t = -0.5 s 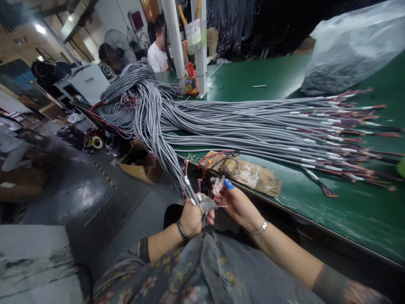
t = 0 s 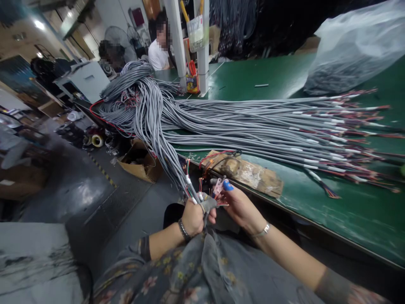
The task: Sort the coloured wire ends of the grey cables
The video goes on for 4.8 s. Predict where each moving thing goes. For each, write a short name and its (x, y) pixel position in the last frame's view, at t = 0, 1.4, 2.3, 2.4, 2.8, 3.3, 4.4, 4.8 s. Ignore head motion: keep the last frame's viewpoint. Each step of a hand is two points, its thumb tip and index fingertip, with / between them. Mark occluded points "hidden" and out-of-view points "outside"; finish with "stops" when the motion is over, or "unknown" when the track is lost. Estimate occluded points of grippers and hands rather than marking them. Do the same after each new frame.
left hand: (218, 198)/(212, 205) (217, 197)/(210, 204) (215, 200)/(210, 208) (215, 200)/(209, 207) (218, 203)/(212, 211) (216, 205)/(209, 211) (220, 211)/(211, 216) (213, 203)/(208, 211)
right hand: (224, 180)/(216, 191) (225, 182)/(219, 188) (225, 182)/(218, 187) (226, 182)/(218, 189) (214, 202)/(216, 204) (209, 204)/(214, 205) (208, 204)/(213, 208) (219, 193)/(224, 200)

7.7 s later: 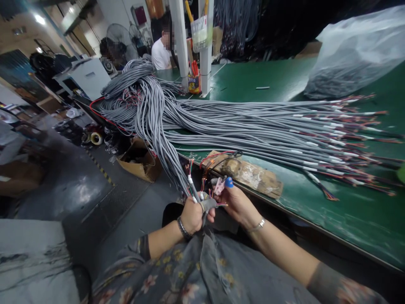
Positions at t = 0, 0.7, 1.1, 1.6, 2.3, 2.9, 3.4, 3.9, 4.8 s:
left hand: (219, 199)/(211, 205) (215, 199)/(207, 207) (215, 197)/(208, 203) (214, 197)/(209, 203) (213, 201)/(208, 209) (215, 200)/(210, 210) (219, 210)/(213, 220) (214, 203)/(211, 214) (208, 196)/(203, 203)
right hand: (225, 178)/(214, 183) (225, 180)/(216, 186) (223, 181)/(218, 188) (225, 178)/(214, 185) (226, 188)/(215, 198) (217, 205)/(217, 204) (208, 203)/(211, 206) (208, 202)/(211, 204) (211, 202)/(215, 204)

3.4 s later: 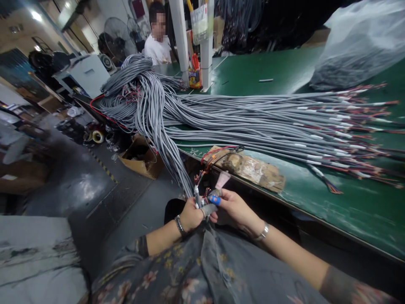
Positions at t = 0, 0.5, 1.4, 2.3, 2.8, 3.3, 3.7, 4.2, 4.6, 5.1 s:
left hand: (221, 206)/(214, 215) (215, 199)/(212, 209) (209, 192)/(204, 198) (218, 194)/(214, 200) (219, 197)/(214, 204) (215, 192)/(211, 198) stops
right hand: (209, 198)/(212, 201) (209, 198)/(213, 200) (212, 197)/(216, 200) (230, 174)/(220, 186) (231, 170)/(218, 181) (225, 176)/(217, 185) (224, 175)/(222, 187) (228, 173)/(216, 179) (234, 172)/(218, 182) (225, 176)/(217, 183)

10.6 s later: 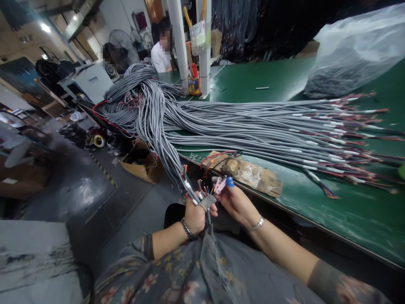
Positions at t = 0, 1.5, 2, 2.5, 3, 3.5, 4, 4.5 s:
bunch of grey cables with coloured wire ends: (180, 179) (183, 198) (169, 185) (170, 187) (184, 192) (184, 188) (181, 185) (180, 183)
left hand: (215, 194)/(212, 200) (224, 242)/(225, 223) (180, 231)/(188, 214) (194, 218)/(192, 219) (230, 227)/(222, 225) (225, 216)/(216, 222) (224, 215)/(214, 216) (215, 203)/(209, 210)
right hand: (227, 177)/(216, 184) (221, 237)/(214, 229) (176, 223)/(176, 225) (189, 215)/(193, 214) (225, 221)/(227, 220) (219, 214)/(221, 216) (214, 209)/(218, 212) (218, 209)/(220, 212)

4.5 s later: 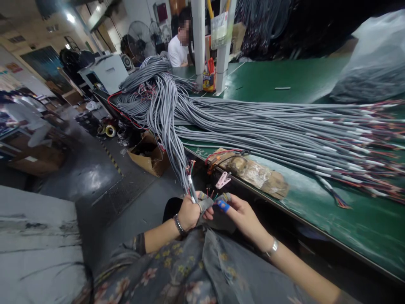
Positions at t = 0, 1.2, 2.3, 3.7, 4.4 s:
right hand: (218, 202)/(219, 207) (228, 178)/(223, 189) (232, 177)/(222, 183) (234, 176)/(222, 186) (235, 175)/(221, 181)

